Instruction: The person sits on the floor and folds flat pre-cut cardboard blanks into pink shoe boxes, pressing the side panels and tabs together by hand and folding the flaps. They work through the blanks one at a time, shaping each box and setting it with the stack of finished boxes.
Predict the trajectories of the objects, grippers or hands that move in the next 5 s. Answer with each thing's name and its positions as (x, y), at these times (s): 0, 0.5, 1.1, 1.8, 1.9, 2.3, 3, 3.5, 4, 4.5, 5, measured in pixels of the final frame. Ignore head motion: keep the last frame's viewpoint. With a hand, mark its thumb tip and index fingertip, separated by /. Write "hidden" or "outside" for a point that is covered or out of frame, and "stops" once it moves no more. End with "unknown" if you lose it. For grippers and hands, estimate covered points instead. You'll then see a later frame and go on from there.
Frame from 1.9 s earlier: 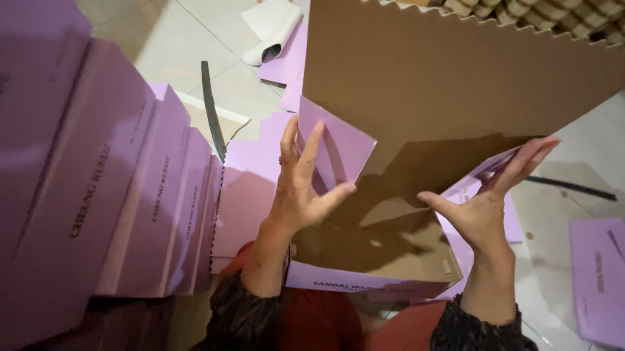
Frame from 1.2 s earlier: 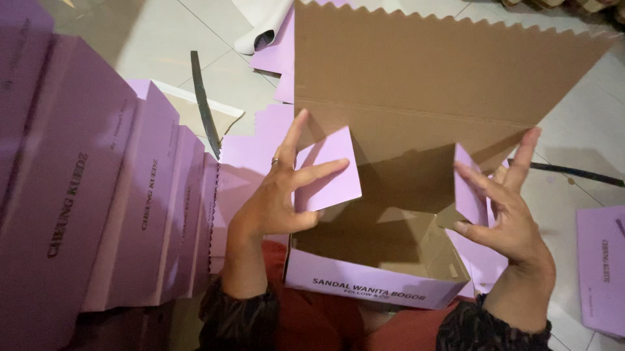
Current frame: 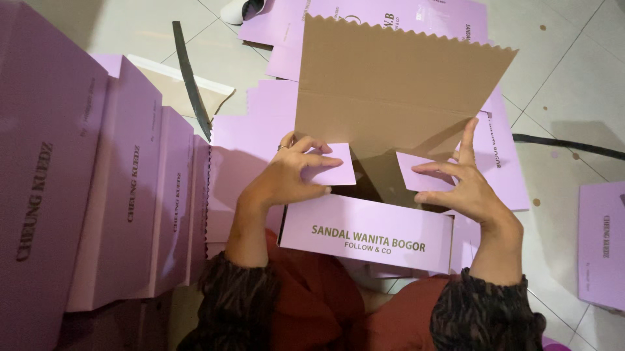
pink shoe box with zigzag lid edge: (376, 175) (375, 176) (376, 177) (374, 177) (374, 176) (375, 180) (378, 204) (379, 194) (377, 187) (374, 181) (373, 185)
left hand: (324, 192)/(339, 166) (328, 187)/(339, 164) (330, 185)/(332, 157) (335, 182)/(280, 97) (334, 183)/(281, 98) (329, 176)/(282, 97) (306, 130)/(298, 122) (325, 129)/(313, 110) (311, 126)/(311, 112) (313, 119)/(312, 111) (303, 128)/(313, 134)
right hand: (418, 202)/(417, 171) (413, 195)/(413, 168) (414, 192)/(415, 164) (443, 167)/(461, 120) (445, 171)/(461, 121) (456, 167)/(469, 139) (474, 184)/(486, 139) (460, 140)/(468, 131) (447, 152)/(453, 137) (433, 145)/(440, 136) (442, 150)/(434, 146)

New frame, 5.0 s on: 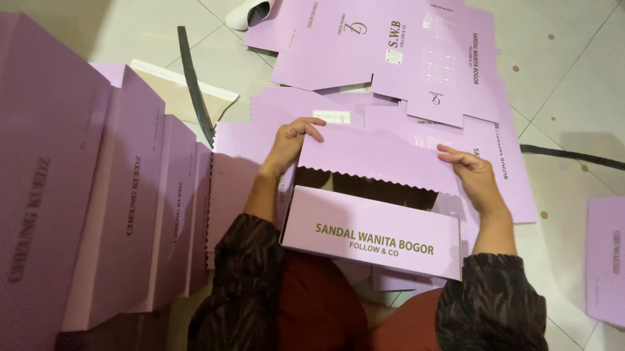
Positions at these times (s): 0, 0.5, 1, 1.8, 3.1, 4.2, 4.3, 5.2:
pink shoe box with zigzag lid edge: (377, 195) (375, 202) (376, 207) (386, 158) (419, 162) (398, 162) (395, 165) (398, 157)
left hand: (307, 136)/(317, 142) (328, 149)/(321, 125) (327, 135)/(321, 131) (321, 147)/(284, 114) (319, 198)/(331, 143) (330, 163)/(336, 138) (327, 160)/(338, 142) (356, 183)/(321, 151)
right hand: (448, 162)/(440, 158) (420, 171)/(429, 155) (436, 163)/(441, 156) (468, 173)/(480, 169) (479, 189)/(512, 150) (430, 218)/(466, 163) (429, 217)/(458, 165) (421, 215)/(447, 166)

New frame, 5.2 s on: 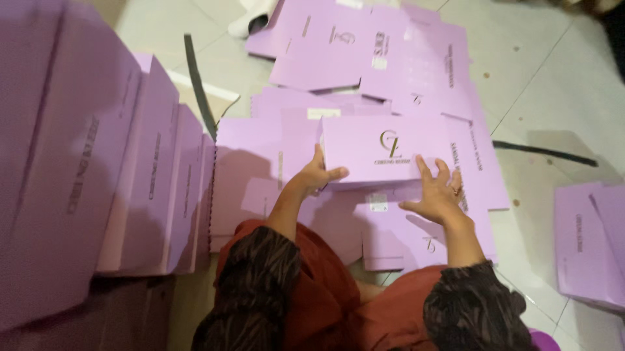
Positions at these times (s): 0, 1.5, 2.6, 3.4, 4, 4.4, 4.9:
pink shoe box with zigzag lid edge: (384, 151) (552, 223) stops
flat pink and brown cardboard blank: (352, 195) (352, 195) (371, 181) (388, 170) (558, 34) (479, 84) (369, 141)
left hand: (347, 172)/(314, 146) (342, 181)/(333, 161) (353, 246)/(377, 211) (385, 226)/(395, 210) outside/(457, 11) (335, 37)/(330, 29) (350, 176)/(331, 176)
right hand: (406, 202)/(427, 158) (591, 255)/(579, 268) (488, 205)/(500, 207) (574, 186)/(587, 181) outside (587, 174)/(603, 170) (392, 219)/(399, 171)

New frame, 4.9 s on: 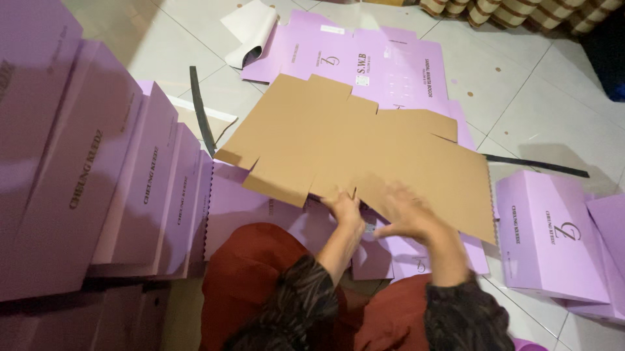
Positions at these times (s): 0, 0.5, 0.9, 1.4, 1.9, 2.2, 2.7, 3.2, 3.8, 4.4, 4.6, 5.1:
flat pink and brown cardboard blank: (356, 156) (354, 170) (355, 177) (352, 177) (350, 177) (349, 178) (349, 171) (345, 171) (351, 197) stops
flat pink and brown cardboard blank: (353, 64) (353, 64) (353, 64) (353, 64) (353, 64) (356, 60) (366, 31) (355, 59) (335, 111) (359, 114) (399, 79) (451, 66)
left hand: (343, 192)/(326, 192) (363, 249)/(366, 245) (352, 220)/(356, 214) (365, 251)/(363, 248) (369, 240)/(370, 227) (370, 246)/(370, 230) (369, 246)/(369, 228) (368, 239)/(368, 224) (374, 215)/(358, 194) (344, 140)/(336, 142) (382, 106)/(379, 70) (376, 128)/(420, 95)
right hand: (381, 231)/(387, 184) (378, 227)/(361, 224) (384, 223)/(374, 220) (372, 148)/(376, 133) (363, 125)/(373, 125) (367, 119)/(383, 105) (411, 53)/(404, 60) (432, 13)/(422, 15) (398, 179)/(392, 176) (414, 237)/(426, 223) (454, 249)/(469, 234) (437, 243)/(449, 233)

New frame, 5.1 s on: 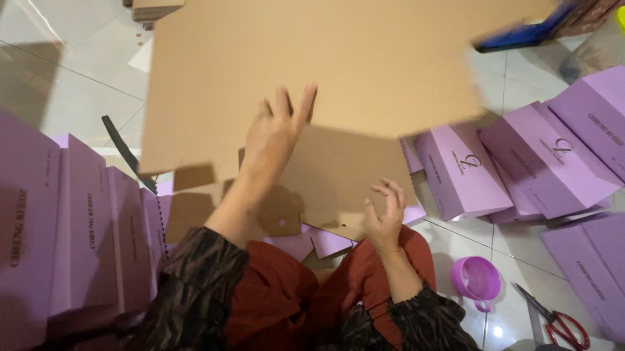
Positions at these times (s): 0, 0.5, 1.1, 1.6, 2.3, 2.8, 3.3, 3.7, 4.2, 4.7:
flat pink and brown cardboard blank: (322, 59) (284, 163) (282, 159) (283, 158) (271, 139) (263, 148) (301, 161) (281, 155) (294, 168) (293, 155)
left hand: (285, 121)/(306, 87) (296, 212)/(297, 209) (284, 219)/(286, 209) (285, 200)/(284, 182) (297, 201)/(289, 202) (265, 182)/(258, 179) (231, 178)/(232, 166) (236, 183)/(232, 166) (260, 187)/(226, 163) (236, 185)/(230, 163)
right hand: (369, 201)/(374, 190) (334, 229)/(321, 202) (326, 206)/(325, 204) (324, 202)/(326, 181) (310, 177)/(326, 171) (309, 163)/(303, 153) (402, 148)/(399, 145) (333, 152)/(330, 141) (347, 141)/(354, 136) (363, 177)/(359, 148)

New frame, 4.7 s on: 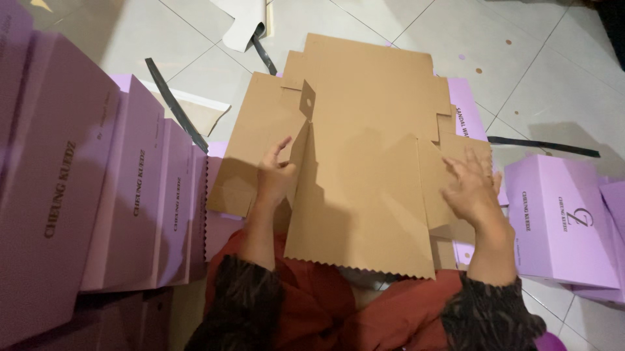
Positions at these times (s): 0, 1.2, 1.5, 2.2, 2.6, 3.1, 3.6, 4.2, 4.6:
flat pink and brown cardboard blank: (366, 151) (370, 125) (371, 125) (371, 119) (374, 118) (370, 134) (367, 106) (366, 120) (351, 119)
left hand: (292, 165)/(292, 138) (315, 181)/(311, 140) (327, 180)/(321, 164) (316, 164)/(313, 157) (317, 157)/(312, 159) (260, 149)/(261, 140) (243, 157)/(227, 145) (313, 178)/(288, 149) (268, 157)/(260, 147)
right hand: (438, 196)/(444, 160) (418, 194)/(409, 186) (422, 193)/(416, 189) (437, 175)/(432, 184) (430, 169)/(424, 175) (435, 188)/(439, 181) (419, 157)/(414, 155) (358, 204)/(359, 199) (431, 197)/(433, 162)

